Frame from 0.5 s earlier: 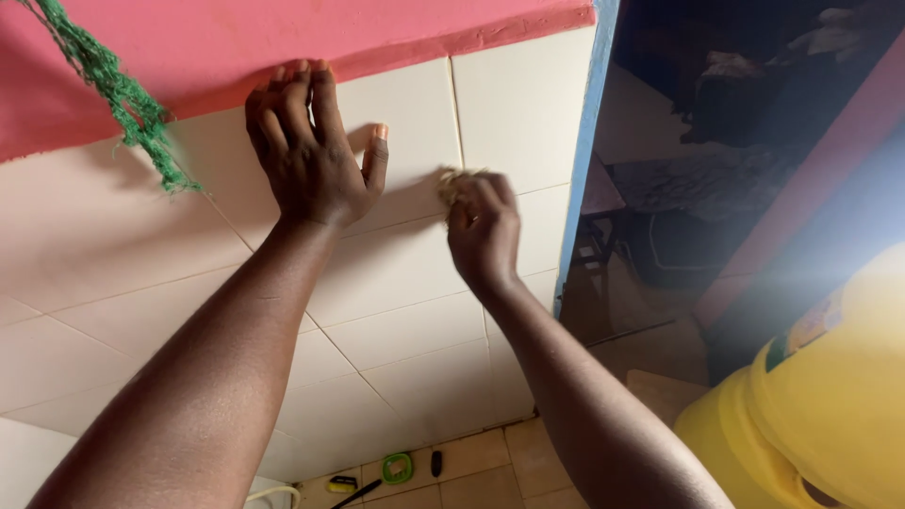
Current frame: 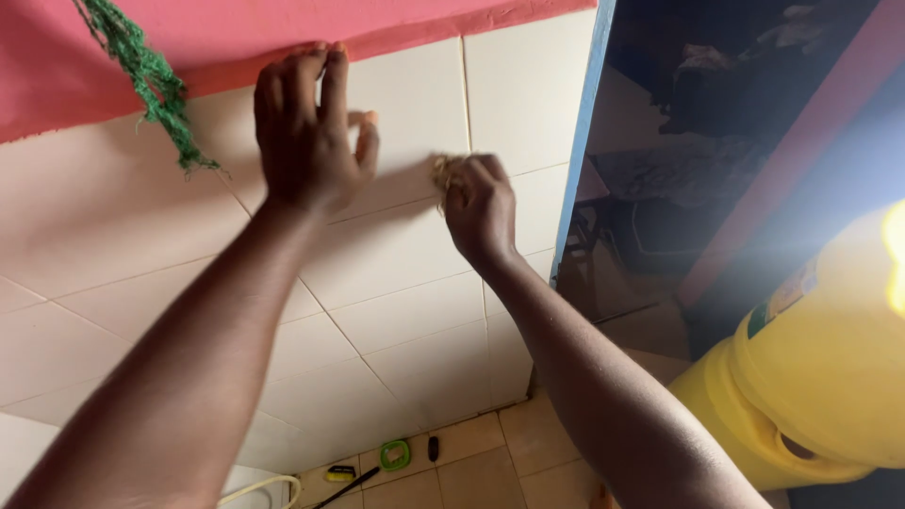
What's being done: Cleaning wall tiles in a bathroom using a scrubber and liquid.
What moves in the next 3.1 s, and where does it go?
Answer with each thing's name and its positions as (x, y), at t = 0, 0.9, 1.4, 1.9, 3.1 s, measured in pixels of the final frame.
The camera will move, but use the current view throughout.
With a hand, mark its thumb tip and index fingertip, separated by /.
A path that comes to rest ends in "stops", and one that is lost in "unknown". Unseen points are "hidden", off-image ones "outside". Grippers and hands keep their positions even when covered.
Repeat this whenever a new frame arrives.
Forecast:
beige fibrous scrubber: (450, 174) (413, 160) (402, 193) (430, 220) (372, 228)
left hand: (355, 117)/(321, 53) (294, 130)/(260, 81) (305, 128)/(254, 86) (306, 127)/(254, 86) (315, 124)/(261, 90)
right hand: (451, 177)/(445, 178) (413, 165)/(418, 152) (403, 198)/(386, 200) (435, 220)/(425, 227) (380, 235)/(364, 240)

